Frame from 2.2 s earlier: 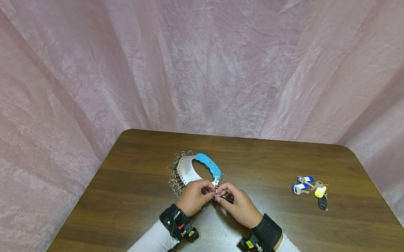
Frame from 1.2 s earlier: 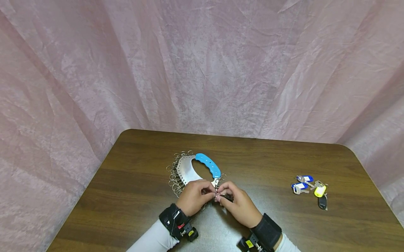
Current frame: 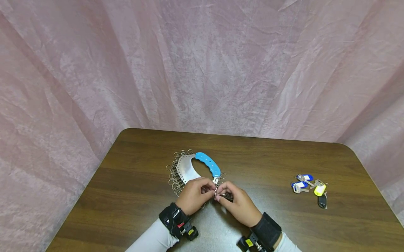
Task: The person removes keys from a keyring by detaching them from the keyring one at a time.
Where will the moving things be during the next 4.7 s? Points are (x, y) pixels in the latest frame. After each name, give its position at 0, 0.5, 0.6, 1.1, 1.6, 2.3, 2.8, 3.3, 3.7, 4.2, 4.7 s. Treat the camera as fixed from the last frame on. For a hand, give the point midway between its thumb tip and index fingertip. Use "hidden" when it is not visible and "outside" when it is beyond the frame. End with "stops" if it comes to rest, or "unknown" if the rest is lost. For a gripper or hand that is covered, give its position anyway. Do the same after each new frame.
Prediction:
key with black fob: (227, 196) (227, 196) (227, 196) (227, 196) (226, 197) (227, 195) (229, 194) (234, 193) (244, 191) (259, 189) (277, 188)
right hand: (215, 194) (215, 195) (215, 194) (215, 194) (216, 195) (216, 193) (217, 191) (222, 189) (231, 188) (246, 185) (265, 183)

